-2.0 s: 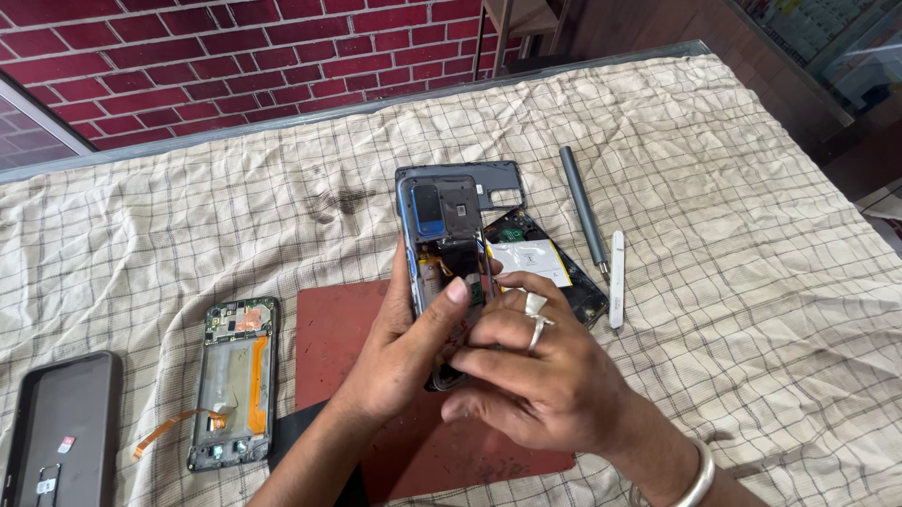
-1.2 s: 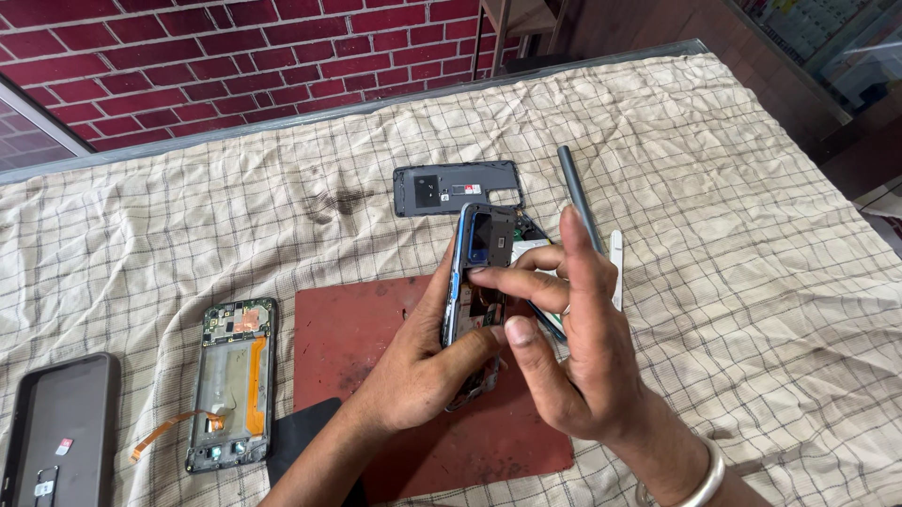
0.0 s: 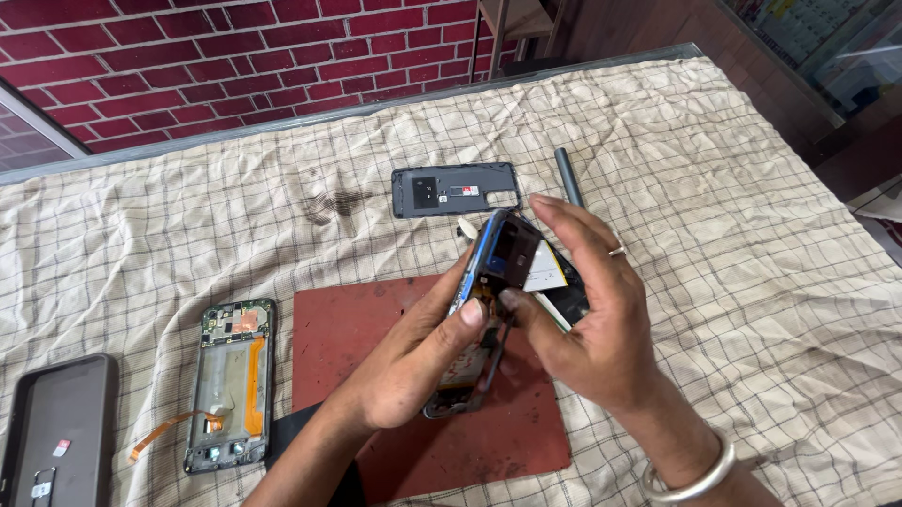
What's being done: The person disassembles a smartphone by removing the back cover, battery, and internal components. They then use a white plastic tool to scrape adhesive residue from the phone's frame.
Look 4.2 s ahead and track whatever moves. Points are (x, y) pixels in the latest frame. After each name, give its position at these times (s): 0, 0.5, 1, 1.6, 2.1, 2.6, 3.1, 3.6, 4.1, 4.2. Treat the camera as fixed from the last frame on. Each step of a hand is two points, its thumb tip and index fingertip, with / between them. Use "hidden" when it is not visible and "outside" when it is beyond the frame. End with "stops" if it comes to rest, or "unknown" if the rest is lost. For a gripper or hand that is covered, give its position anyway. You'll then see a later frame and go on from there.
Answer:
black smartphone chassis with motherboard: (468, 317) (456, 307) (455, 300) (424, 273) (375, 251) (278, 206) (305, 217) (408, 266) (431, 267) (432, 269)
blue phone midframe with camera cover: (489, 300) (490, 308) (504, 323) (569, 210) (527, 227) (404, 204) (342, 235) stops
yellow-edged battery with red handwriting: (462, 359) (454, 335) (451, 324) (424, 295) (380, 268) (291, 226) (314, 236) (411, 285) (435, 285) (435, 287)
left hand: (472, 305)/(476, 247) (428, 263)/(469, 221) (439, 261)/(475, 230) (372, 241)/(452, 245) (313, 221)/(395, 207) (192, 173)/(297, 140) (228, 184)/(326, 160) (351, 229)/(441, 227) (403, 255)/(428, 242) (404, 254)/(428, 245)
right hand: (510, 290)/(538, 212) (519, 282)/(545, 214) (564, 266)/(557, 228) (655, 225)/(667, 208) (617, 225)/(614, 210) (475, 219)/(479, 192) (436, 198)/(431, 134) (476, 263)/(469, 255) (475, 293)/(468, 274) (474, 294)/(467, 273)

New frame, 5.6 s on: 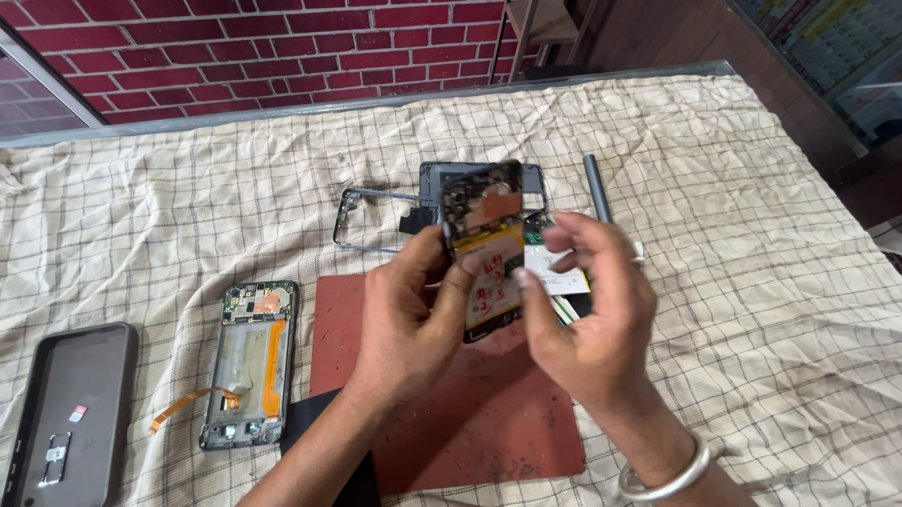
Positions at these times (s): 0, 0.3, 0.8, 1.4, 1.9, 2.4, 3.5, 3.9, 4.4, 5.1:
black smartphone chassis with motherboard: (488, 253) (489, 248) (491, 248) (485, 242) (483, 251) (485, 246) (448, 290) (435, 258) (370, 249) (358, 234)
yellow-edged battery with red handwriting: (492, 277) (495, 275) (498, 274) (494, 268) (495, 276) (498, 269) (453, 315) (446, 317) (497, 272) (475, 194)
short orange flex cable: hidden hidden hidden hidden hidden hidden hidden hidden (359, 252) (338, 227)
left hand: (475, 255)/(480, 250) (479, 263)/(476, 269) (482, 258)/(479, 264) (474, 262)/(481, 253) (468, 268)/(462, 282) (469, 261)/(472, 271) (399, 228)/(492, 257) (382, 222)/(460, 220) (275, 191)/(378, 164) (305, 171)/(341, 165)
right hand: (527, 266)/(557, 217) (521, 265)/(544, 217) (537, 255)/(534, 234) (516, 264)/(532, 253) (545, 255)/(553, 250) (504, 279)/(528, 248) (483, 299)/(491, 304) (478, 310)/(495, 324) (537, 279)/(549, 252) (491, 171)/(492, 165)

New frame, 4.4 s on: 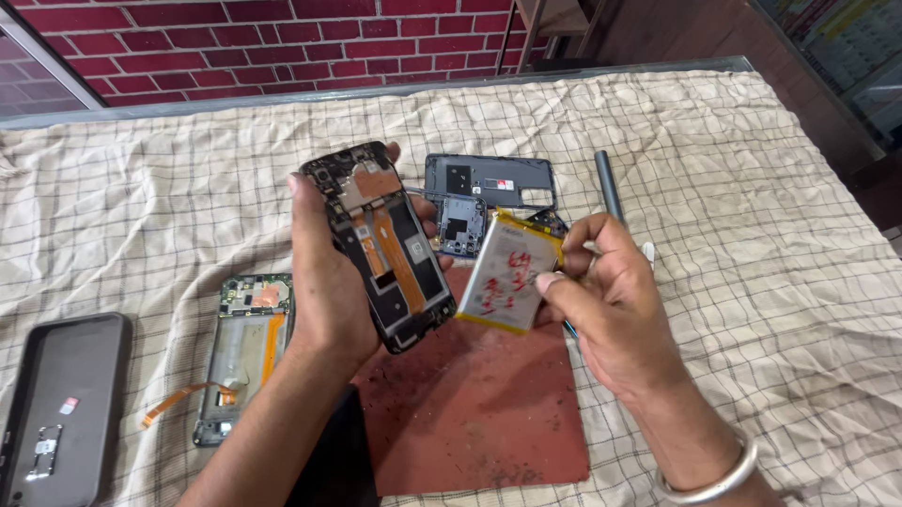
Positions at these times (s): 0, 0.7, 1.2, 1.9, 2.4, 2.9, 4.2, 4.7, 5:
black smartphone chassis with motherboard: (382, 248) (369, 232) (416, 244) (494, 289) (494, 293) (501, 289) (466, 264) (478, 274) (475, 272)
yellow-edged battery with red handwriting: (510, 273) (487, 194) (473, 212) stops
short orange flex cable: (371, 251) (348, 226) (396, 235) (480, 286) (483, 290) (490, 278) (616, 199) (618, 199) (590, 222)
left hand: (288, 187)/(391, 161) (318, 168)/(354, 162) (356, 186)/(383, 153) (457, 256)/(471, 193) (472, 263)/(474, 199) (472, 257)/(482, 190) (421, 233)/(424, 179) (434, 241)/(434, 193) (434, 237)/(444, 197)
right hand: (550, 281)/(563, 254) (505, 170)/(505, 165) (478, 179)/(480, 175) (499, 251)/(522, 189) (504, 266)/(534, 194) (549, 273)/(513, 245) (624, 194)/(623, 186) (637, 213)/(637, 203) (621, 215)/(621, 198)

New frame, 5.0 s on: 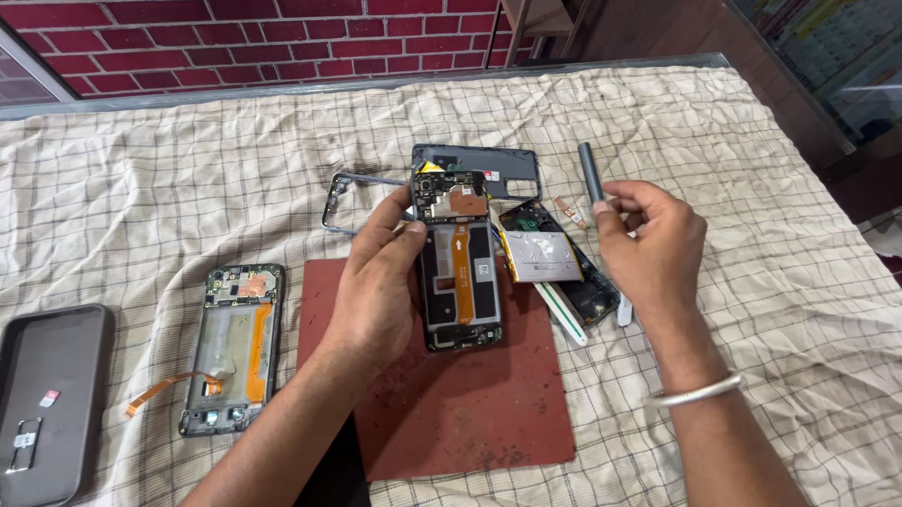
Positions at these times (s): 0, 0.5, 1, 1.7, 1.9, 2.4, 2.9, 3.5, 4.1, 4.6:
black smartphone chassis with motherboard: (457, 262) (465, 255) (477, 257) (455, 265) (415, 251) (434, 249) (438, 313) (463, 310) (458, 328) (490, 315)
white plastic scraper tool: (624, 308) (624, 308) (624, 308) (624, 308) (624, 308) (624, 308) (624, 308) (624, 308) (635, 287) (673, 245)
left hand: (414, 226)/(425, 187) (426, 224)/(439, 191) (434, 229)/(446, 214) (449, 215)/(412, 158) (351, 206)/(377, 135) (400, 200)/(408, 176) (392, 315)/(377, 272) (455, 367)/(417, 255) (440, 393)/(413, 288) (496, 323)/(477, 242)
right hand: (601, 205)/(602, 188) (500, 249)/(495, 240) (511, 245)/(505, 236) (460, 303)/(462, 254) (479, 258)/(479, 235) (491, 274)/(482, 265) (553, 267)/(559, 234) (606, 268)/(634, 260) (622, 271)/(648, 239) (671, 234)/(669, 226)

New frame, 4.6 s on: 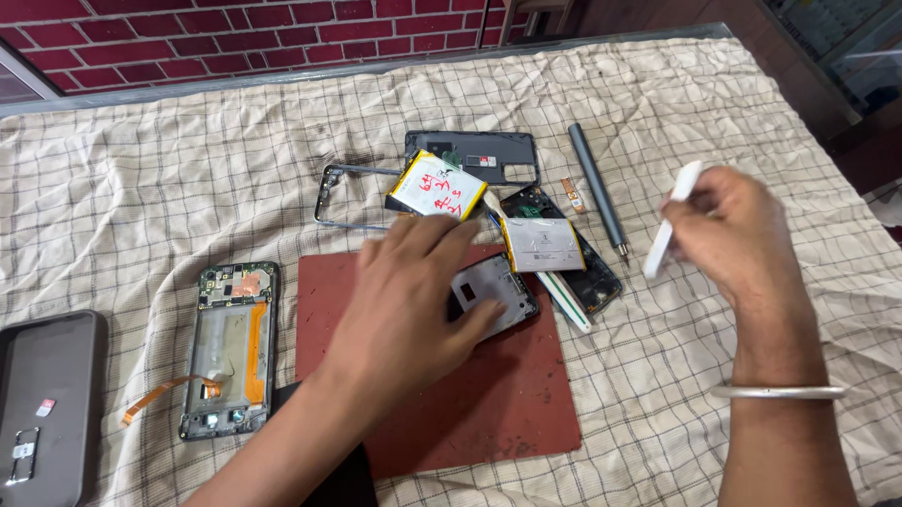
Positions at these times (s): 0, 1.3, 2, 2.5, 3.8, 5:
black smartphone chassis with motherboard: (486, 299) (442, 330) (424, 335) (433, 323) stops
white plastic scraper tool: (672, 220) hidden (322, 297) (323, 337) (325, 331) (325, 319)
left hand: (493, 306)/(471, 224) (409, 325)/(391, 271) (400, 415)/(358, 324) (399, 418)/(364, 333) (393, 412)/(361, 317) (393, 411)/(362, 320)
right hand: (670, 209)/(668, 200) (685, 189)/(595, 209) (492, 323)/(486, 307) (408, 357)/(402, 345) (415, 354)/(409, 342) (440, 347)/(433, 338)

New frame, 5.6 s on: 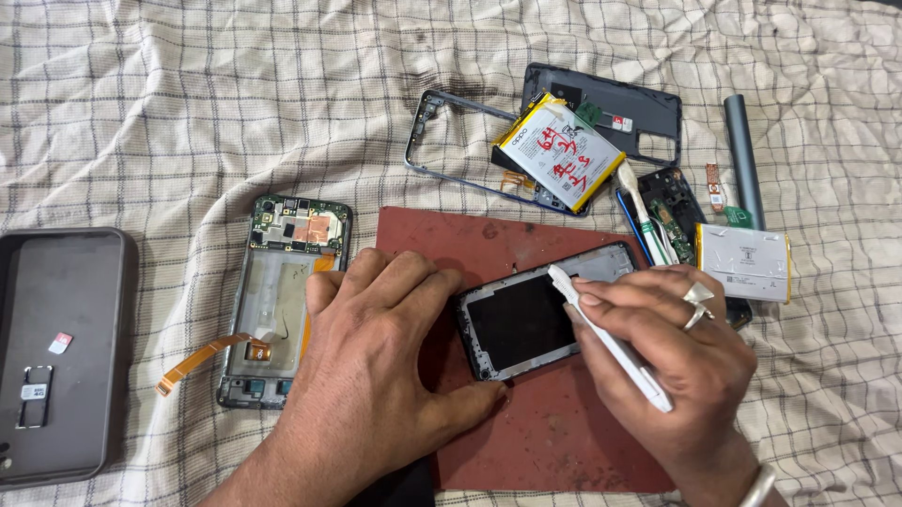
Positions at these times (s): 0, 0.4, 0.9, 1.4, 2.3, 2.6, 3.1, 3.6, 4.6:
white plastic scraper tool: (610, 338) (614, 335) (596, 340) (577, 341) (604, 340) (570, 348) (566, 350) (590, 338) (592, 332)
right hand: (575, 314)/(581, 311) (578, 315)/(587, 303) (554, 322)/(562, 300) (536, 322)/(542, 304) (560, 313)/(569, 294) (542, 329)/(541, 307) (535, 327)/(541, 318) (551, 317)/(565, 311) (554, 314)/(569, 309)

